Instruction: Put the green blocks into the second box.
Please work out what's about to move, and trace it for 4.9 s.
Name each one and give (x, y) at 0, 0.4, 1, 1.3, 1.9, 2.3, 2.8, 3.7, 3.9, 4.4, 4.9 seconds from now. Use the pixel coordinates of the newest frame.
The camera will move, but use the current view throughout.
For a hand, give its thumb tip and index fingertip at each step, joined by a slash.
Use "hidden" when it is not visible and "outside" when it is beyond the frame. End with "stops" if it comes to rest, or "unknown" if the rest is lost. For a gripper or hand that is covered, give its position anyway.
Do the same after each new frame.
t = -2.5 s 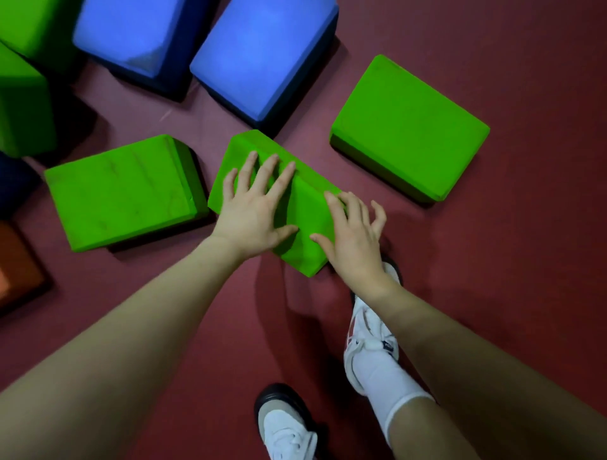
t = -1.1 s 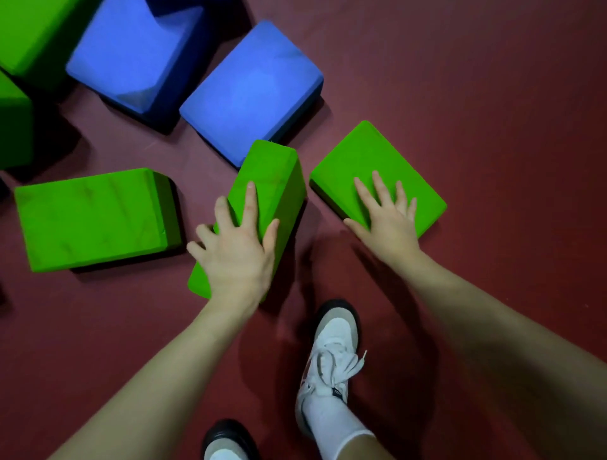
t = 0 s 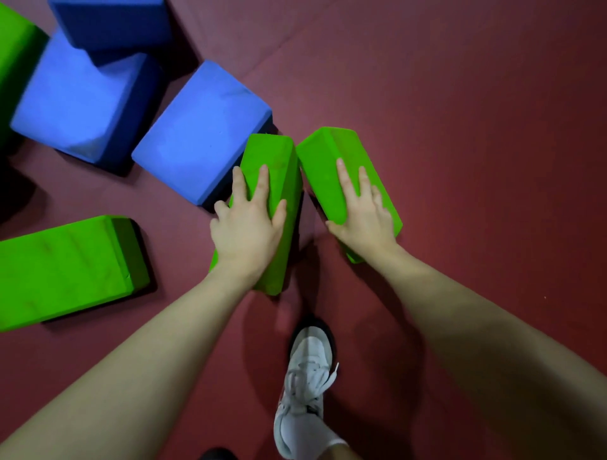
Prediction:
green foam block: (261, 211) (201, 266) hidden hidden hidden hidden hidden hidden hidden hidden hidden
green foam block: (348, 190) (323, 235) hidden hidden hidden hidden hidden hidden hidden hidden hidden
left hand: (281, 200)/(259, 163) (232, 255)/(198, 190) unknown
right hand: (325, 227)/(340, 162) (307, 281)/(330, 192) unknown

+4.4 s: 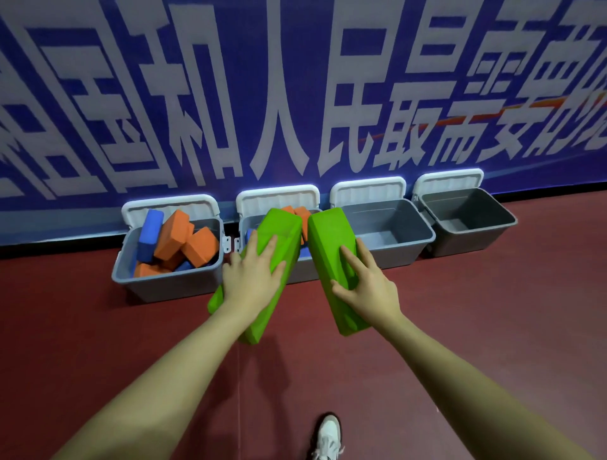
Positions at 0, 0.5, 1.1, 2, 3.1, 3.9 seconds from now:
green foam block: (263, 273) (241, 199) (218, 186) (254, 226) (255, 218) (241, 181)
green foam block: (339, 270) (308, 195) (256, 176) (267, 197) (276, 201) (260, 165)
left hand: (283, 259)/(273, 229) (253, 187)/(241, 171) (228, 177)/(221, 168) (260, 226)/(254, 219) (262, 212)/(258, 208) (254, 163)/(256, 158)
right hand: (330, 282)/(341, 244) (303, 202)/(308, 179) (255, 182)/(260, 170) (268, 202)/(276, 196) (275, 208)/(281, 209) (273, 174)/(281, 173)

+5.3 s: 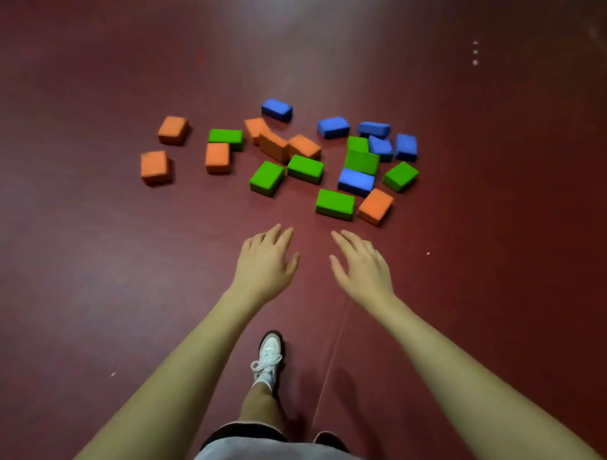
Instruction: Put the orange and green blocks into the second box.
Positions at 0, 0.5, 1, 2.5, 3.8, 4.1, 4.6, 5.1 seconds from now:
orange foam block: (376, 206) (376, 206) (376, 206) (376, 206) (371, 200) (372, 197) (386, 182) (387, 164)
left hand: (297, 252)/(289, 228) (350, 148)/(346, 137) (399, 112)/(393, 108) (396, 151)/(388, 148) (379, 201)/(372, 199) (380, 202)/(370, 194) (391, 186)/(383, 179) (396, 167)/(385, 162)
right hand: (333, 260)/(335, 238) (380, 159)/(386, 149) (425, 120)/(429, 110) (412, 145)/(408, 143) (383, 196)/(379, 194) (379, 191)/(377, 190) (390, 174)/(387, 170) (405, 165)/(402, 160)

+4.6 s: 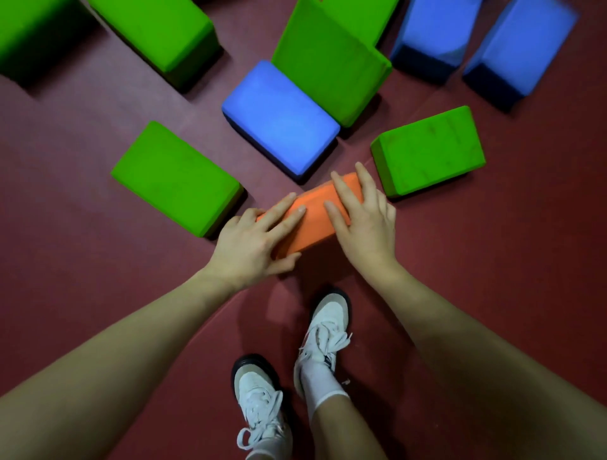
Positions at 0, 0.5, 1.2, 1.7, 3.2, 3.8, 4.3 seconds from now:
orange foam block: (313, 214) (356, 142) (358, 170) (357, 167) (353, 134) hidden hidden
green foam block: (429, 152) (429, 152) (425, 155) (421, 153) (460, 104) hidden hidden
left hand: (298, 254)/(299, 206) (369, 180)/(346, 137) (388, 159)/(365, 127) (390, 145)/(363, 118) (415, 81)/(365, 29) unknown
right hand: (327, 200)/(335, 173) (419, 176)/(428, 144) (421, 192)/(414, 141) (419, 189)/(413, 136) (473, 149)/(468, 80) unknown

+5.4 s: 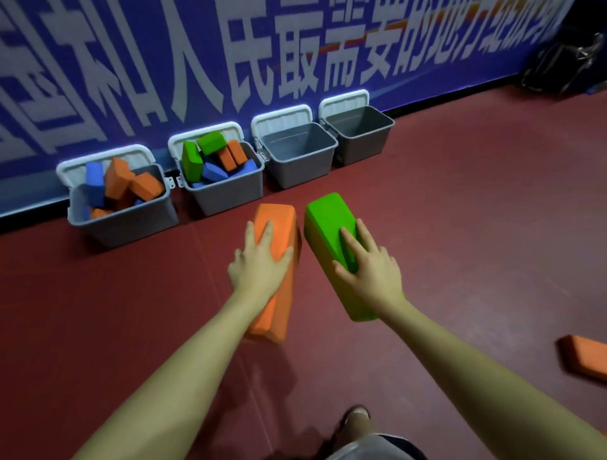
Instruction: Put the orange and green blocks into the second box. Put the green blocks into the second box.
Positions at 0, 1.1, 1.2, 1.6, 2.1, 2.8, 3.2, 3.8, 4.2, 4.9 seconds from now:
orange foam block: (272, 270) (302, 85) (300, 75) (297, 66) (293, 66) (274, 132) (278, 136) (278, 136) (278, 136) hidden
green foam block: (343, 254) (337, 80) (334, 73) (325, 69) (317, 71) (294, 138) (293, 148) (293, 148) (293, 148) hidden
left hand: (289, 246)/(268, 217) (310, 65)/(297, 53) (308, 57)/(295, 45) (303, 51)/(292, 41) (298, 53)/(287, 46) (276, 121)/(267, 120) (275, 121)/(270, 121) (302, 72)/(301, 69) (353, 66)/(359, 64) (388, 116)/(402, 121)
right hand: (334, 261)/(343, 226) (334, 70)/(336, 54) (330, 63)/(333, 48) (321, 56)/(323, 45) (315, 57)/(314, 49) (288, 123)/(289, 119) (291, 120)/(290, 117) (316, 79)/(318, 75) (364, 77)/(371, 75) (378, 131)/(390, 134)

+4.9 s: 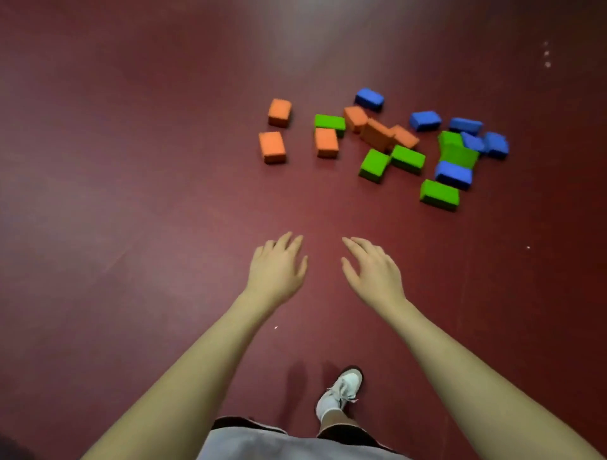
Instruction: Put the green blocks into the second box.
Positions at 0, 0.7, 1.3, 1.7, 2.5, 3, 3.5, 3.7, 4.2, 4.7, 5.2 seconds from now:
left hand: (306, 255)/(300, 232) (476, 169)/(473, 153) (481, 86)/(480, 79) (494, 82)/(492, 76) (472, 78)/(463, 81) (437, 118)/(432, 117) (412, 156)/(411, 149) (411, 158)/(409, 150) (411, 158)/(409, 149) (411, 158)/(409, 153) (421, 164)/(418, 159)
right hand: (344, 261)/(345, 240) (499, 190)/(504, 177) (504, 105)/(508, 99) (513, 99)/(517, 92) (488, 90)/(486, 91) (448, 121)/(446, 123) (419, 157)/(421, 152) (412, 158)/(417, 148) (411, 163)/(417, 150) (415, 161)/(416, 153) (432, 168)/(434, 162)

